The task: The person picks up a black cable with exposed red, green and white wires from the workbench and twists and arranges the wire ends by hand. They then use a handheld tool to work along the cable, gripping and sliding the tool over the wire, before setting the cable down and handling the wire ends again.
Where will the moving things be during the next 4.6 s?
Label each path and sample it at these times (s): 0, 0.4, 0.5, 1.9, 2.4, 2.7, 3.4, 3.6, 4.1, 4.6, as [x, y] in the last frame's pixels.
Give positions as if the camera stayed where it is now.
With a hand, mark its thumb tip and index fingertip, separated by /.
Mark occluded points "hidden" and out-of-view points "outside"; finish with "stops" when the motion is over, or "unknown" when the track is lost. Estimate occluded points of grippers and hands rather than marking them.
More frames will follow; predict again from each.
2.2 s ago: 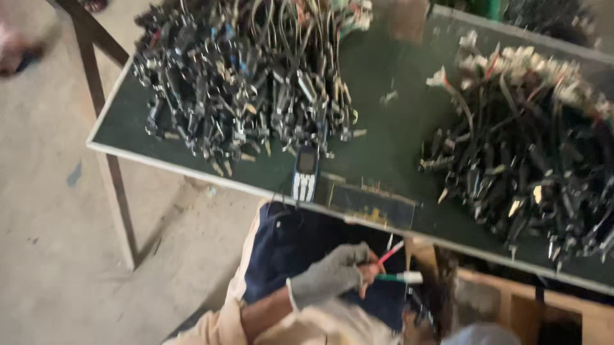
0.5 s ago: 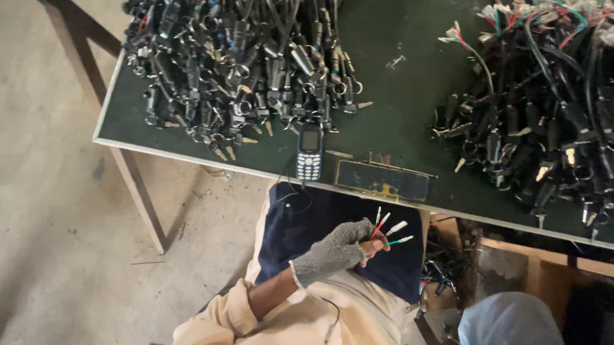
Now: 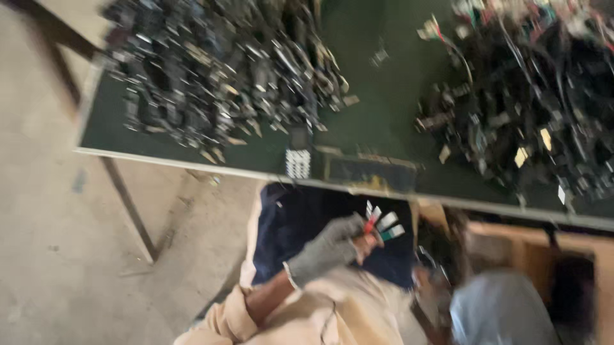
black ignition switch cable with coloured wires: [372, 233] [358, 220] [363, 227] [366, 231] [367, 241] [370, 235] [367, 218] [372, 216] [372, 210] [373, 209]
left hand: [372, 237]/[374, 241] [363, 227]/[366, 228] [368, 231]/[369, 233] [367, 222]/[375, 229] [366, 230]/[371, 238] [369, 237]/[374, 241] [372, 210]/[369, 216] [377, 208]/[373, 220] [378, 201]/[375, 209] [380, 200]/[376, 205]

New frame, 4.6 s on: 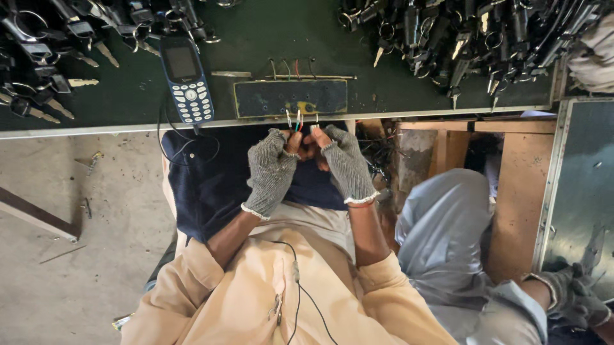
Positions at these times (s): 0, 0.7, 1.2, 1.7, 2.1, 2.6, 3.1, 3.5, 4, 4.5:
black ignition switch cable with coloured wires: [299, 137] [297, 163] [297, 166] [294, 164] [293, 166] [293, 165] [292, 167] [294, 159] [289, 152] [282, 153]
left hand: [305, 125]/[301, 133] [292, 129]/[286, 137] [294, 130]/[288, 137] [287, 130]/[285, 134] [284, 127]/[276, 146] [286, 122]/[278, 138] [290, 127]/[301, 134] [304, 130]/[308, 137] [296, 126]/[303, 138] [319, 189]/[326, 163]
right hand: [315, 127]/[306, 142] [301, 120]/[299, 119] [300, 119]/[298, 117] [292, 123]/[287, 122] [291, 124]/[288, 123] [291, 123]/[289, 119] [291, 120]/[290, 116] [320, 128]/[304, 130] [290, 177]/[295, 154] [352, 180]/[348, 180]

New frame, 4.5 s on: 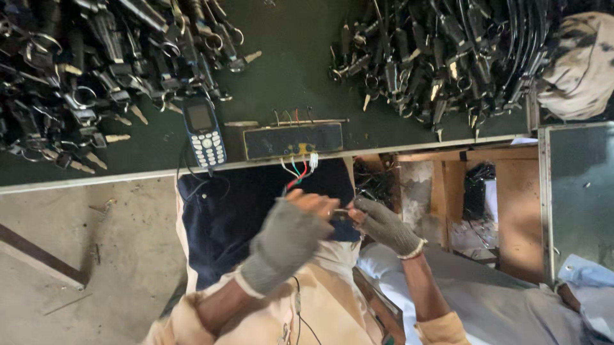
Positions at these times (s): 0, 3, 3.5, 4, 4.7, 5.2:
black ignition switch cable with coloured wires: hidden hidden hidden hidden [305, 190] [306, 223]
left hand: [323, 223]/[327, 198] [224, 167]/[226, 163] [280, 226]/[291, 215] [296, 206]/[291, 186] [300, 194]/[303, 196] [306, 222]/[303, 224]

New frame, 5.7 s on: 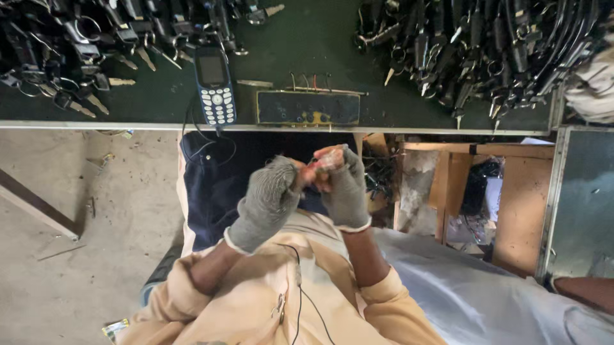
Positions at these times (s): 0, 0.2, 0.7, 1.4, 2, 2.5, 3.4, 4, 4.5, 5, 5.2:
black ignition switch cable with coloured wires: [309, 172] [295, 158] [307, 175] [312, 173] [308, 170] [309, 170] [307, 164] [309, 164] [307, 166] stops
left hand: [308, 176]/[304, 177] [290, 158]/[298, 164] [312, 179]/[309, 178] [315, 182]/[311, 175] [313, 153]/[301, 154] [313, 147]/[300, 149] [317, 139]/[308, 136] [319, 136]/[314, 133] stops
right hand: [339, 156]/[319, 159] [340, 159]/[323, 159] [320, 160]/[317, 159] [317, 167]/[319, 169] [335, 151]/[322, 154] [337, 144]/[320, 152] [325, 134]/[323, 157] [324, 128]/[322, 150] [326, 127]/[323, 151] [327, 136]/[322, 156] [326, 137]/[323, 158]

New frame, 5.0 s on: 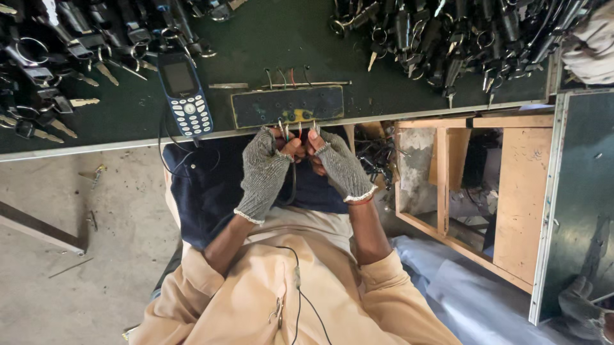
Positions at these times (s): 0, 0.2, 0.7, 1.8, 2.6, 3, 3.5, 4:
left hand: [302, 132]/[296, 129] [302, 132]/[296, 130] [299, 132]/[297, 129] [294, 128]/[289, 141] [298, 128]/[288, 143] [296, 126]/[286, 142] [294, 124]/[285, 142] [279, 136]/[272, 153]
right hand: [312, 131]/[311, 152] [312, 132]/[311, 153] [309, 126]/[305, 148] [300, 133]/[295, 132] [302, 135]/[297, 137] [297, 143]/[294, 137] [294, 144]/[294, 136] [288, 138]/[285, 140]

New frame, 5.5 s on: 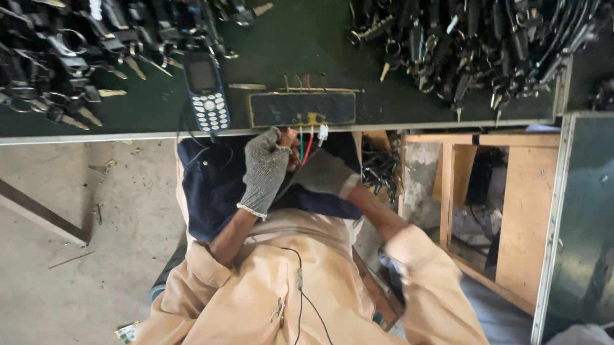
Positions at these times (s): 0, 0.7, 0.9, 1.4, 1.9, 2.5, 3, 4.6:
black ignition switch cable with coloured wires: [296, 175] [273, 164] [276, 164] [275, 159] [270, 160] [295, 185] [315, 169] hidden
keys on a ring: hidden [357, 190] [365, 193] [369, 159] [369, 166] [349, 149] [319, 123] hidden
left hand: [299, 121]/[299, 140] [345, 201]/[336, 187] [348, 204]/[344, 187] [338, 196]/[340, 175] [334, 192]/[333, 172] [340, 235]/[361, 210] [306, 166]/[318, 162] [311, 225]/[323, 212]
right hand: [284, 171]/[282, 156] [358, 199]/[352, 183] [377, 196]/[373, 184] [384, 163]/[384, 153] [367, 165]/[371, 162] [379, 175]/[363, 157] [447, 147]/[433, 136] unknown

